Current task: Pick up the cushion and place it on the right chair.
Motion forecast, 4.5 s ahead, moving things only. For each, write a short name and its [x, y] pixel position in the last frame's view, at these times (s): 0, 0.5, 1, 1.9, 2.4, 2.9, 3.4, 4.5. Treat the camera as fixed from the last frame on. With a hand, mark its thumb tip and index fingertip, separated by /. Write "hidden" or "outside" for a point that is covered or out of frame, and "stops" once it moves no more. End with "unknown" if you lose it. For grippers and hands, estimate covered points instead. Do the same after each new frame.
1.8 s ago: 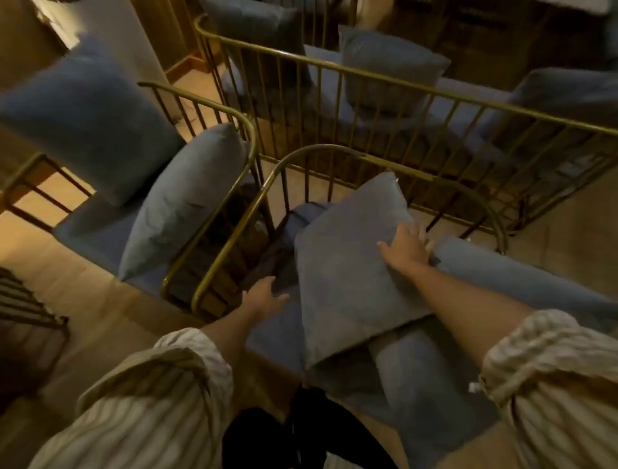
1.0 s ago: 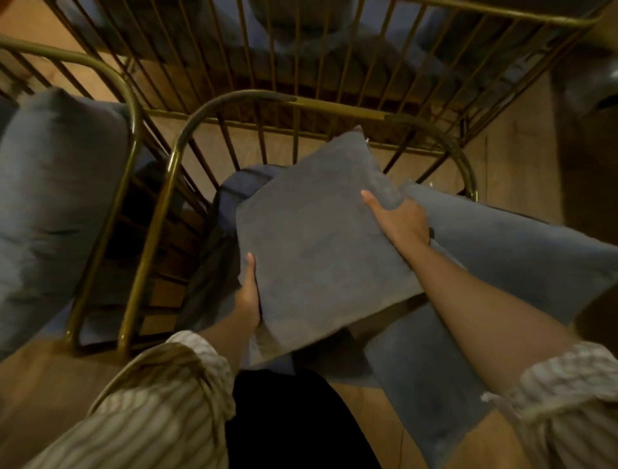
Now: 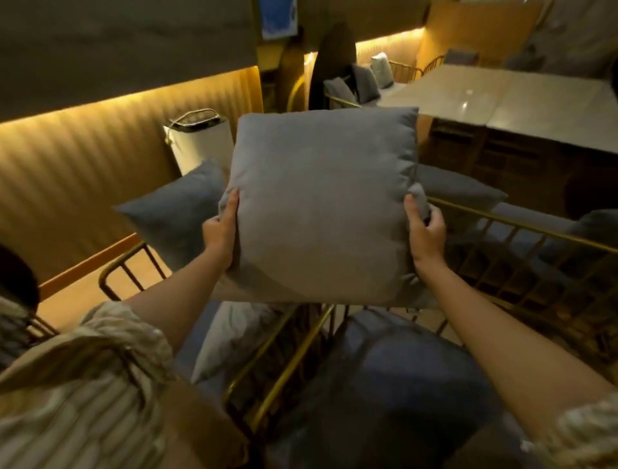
gray square cushion: [323, 208] [213, 204] [236, 235] [252, 251] stops
gray square cushion: outside outside outside outside outside outside outside [406, 456]
left hand: [235, 191]/[240, 215] [165, 205]/[165, 223] [210, 243]/[204, 257] [420, 339]/[420, 323] [498, 437]/[481, 449] [500, 427]/[502, 445] [492, 384]/[500, 403] [373, 421]/[349, 406]
right hand: [408, 197]/[413, 204] [261, 198]/[278, 186] [255, 236]/[279, 216] outside outside outside outside outside

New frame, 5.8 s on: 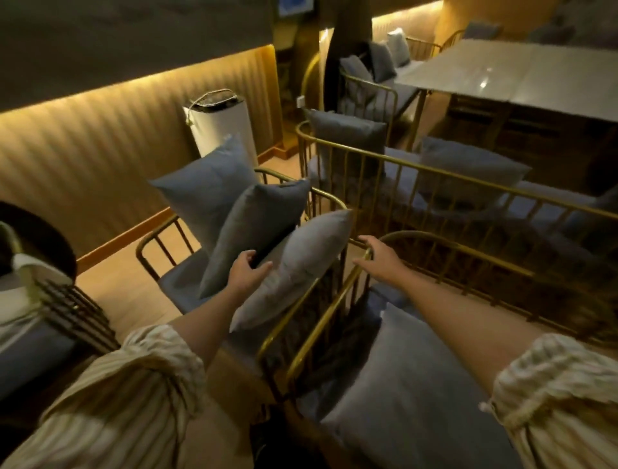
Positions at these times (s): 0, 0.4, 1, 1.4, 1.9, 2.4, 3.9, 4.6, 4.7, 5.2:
gray square cushion: [251, 230] [236, 214] [244, 219] [249, 214] [297, 165] [339, 220] [437, 241] [491, 279] stops
left hand: [272, 264]/[255, 253] [197, 240]/[203, 253] [211, 255]/[219, 268] [210, 231]/[219, 245] [244, 182]/[250, 188] [304, 193]/[287, 216] [374, 204]/[376, 208] [457, 255]/[430, 241] [458, 256]/[432, 240] [422, 252]/[409, 240]
right hand: [355, 263]/[360, 239] [272, 183]/[288, 176] [246, 196]/[280, 183] [267, 200]/[293, 187] [317, 181]/[359, 159] [311, 267]/[359, 265] [531, 258]/[531, 285] [558, 300]/[570, 310] [554, 301]/[568, 310] [510, 297]/[529, 292]

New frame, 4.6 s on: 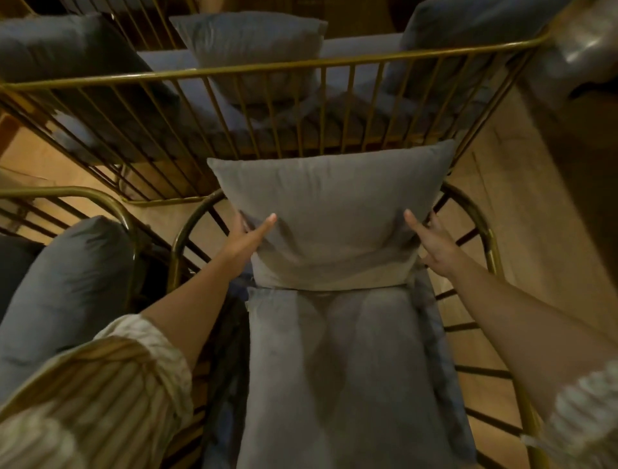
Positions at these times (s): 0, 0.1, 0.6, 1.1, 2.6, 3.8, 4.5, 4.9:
gray square cushion: [333, 218] [335, 216] [341, 197] stops
gray square cushion: [68, 295] [68, 295] [68, 295] [68, 295] [100, 328] [326, 382] [243, 319] [243, 319]
left hand: [279, 213]/[244, 199] [282, 210]/[247, 196] [223, 245]/[201, 230] outside outside outside/[189, 416] outside outside
right hand: [406, 211]/[419, 207] [403, 212]/[418, 206] [358, 244]/[375, 221] [145, 322]/[167, 281] [38, 340]/[107, 305] [347, 427]/[405, 372] [146, 427]/[162, 362] outside

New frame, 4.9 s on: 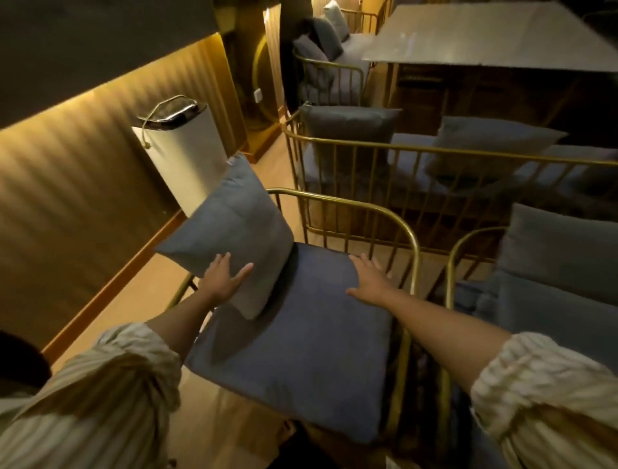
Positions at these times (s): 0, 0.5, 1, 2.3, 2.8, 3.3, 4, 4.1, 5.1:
gray square cushion: [560, 319] [560, 319] [560, 319] [560, 319] [560, 319] [560, 319] [595, 400] [586, 396] [587, 304]
blue-gray square cushion: [237, 237] [229, 225] [231, 226] [285, 314] [301, 312] stops
left hand: [252, 263]/[225, 254] [226, 240]/[211, 209] [227, 222]/[204, 214] [236, 305]/[229, 294] [255, 322]/[241, 301] [337, 282]/[322, 263] [569, 345]/[507, 333] [559, 342]/[514, 345] [522, 268]/[497, 281]
right hand: [346, 289]/[351, 253] [293, 270]/[311, 251] [280, 276]/[300, 269] [328, 336]/[344, 333] [329, 347]/[354, 341] [429, 323]/[458, 310] outside outside outside

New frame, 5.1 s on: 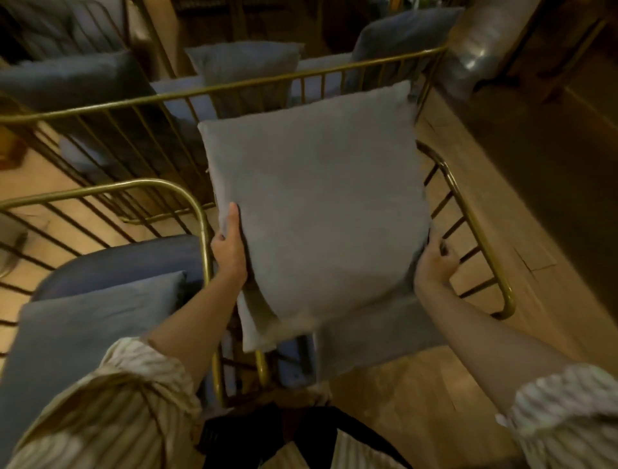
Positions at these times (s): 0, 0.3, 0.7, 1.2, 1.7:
gray square cushion: [319, 208] [207, 189] [41, 208] outside [54, 216]
left hand: [235, 206]/[240, 223] [89, 167]/[100, 192] outside outside outside
right hand: [433, 230]/[424, 240] [327, 180]/[320, 194] [129, 164]/[171, 181] [40, 153]/[111, 165] [96, 194]/[142, 204]

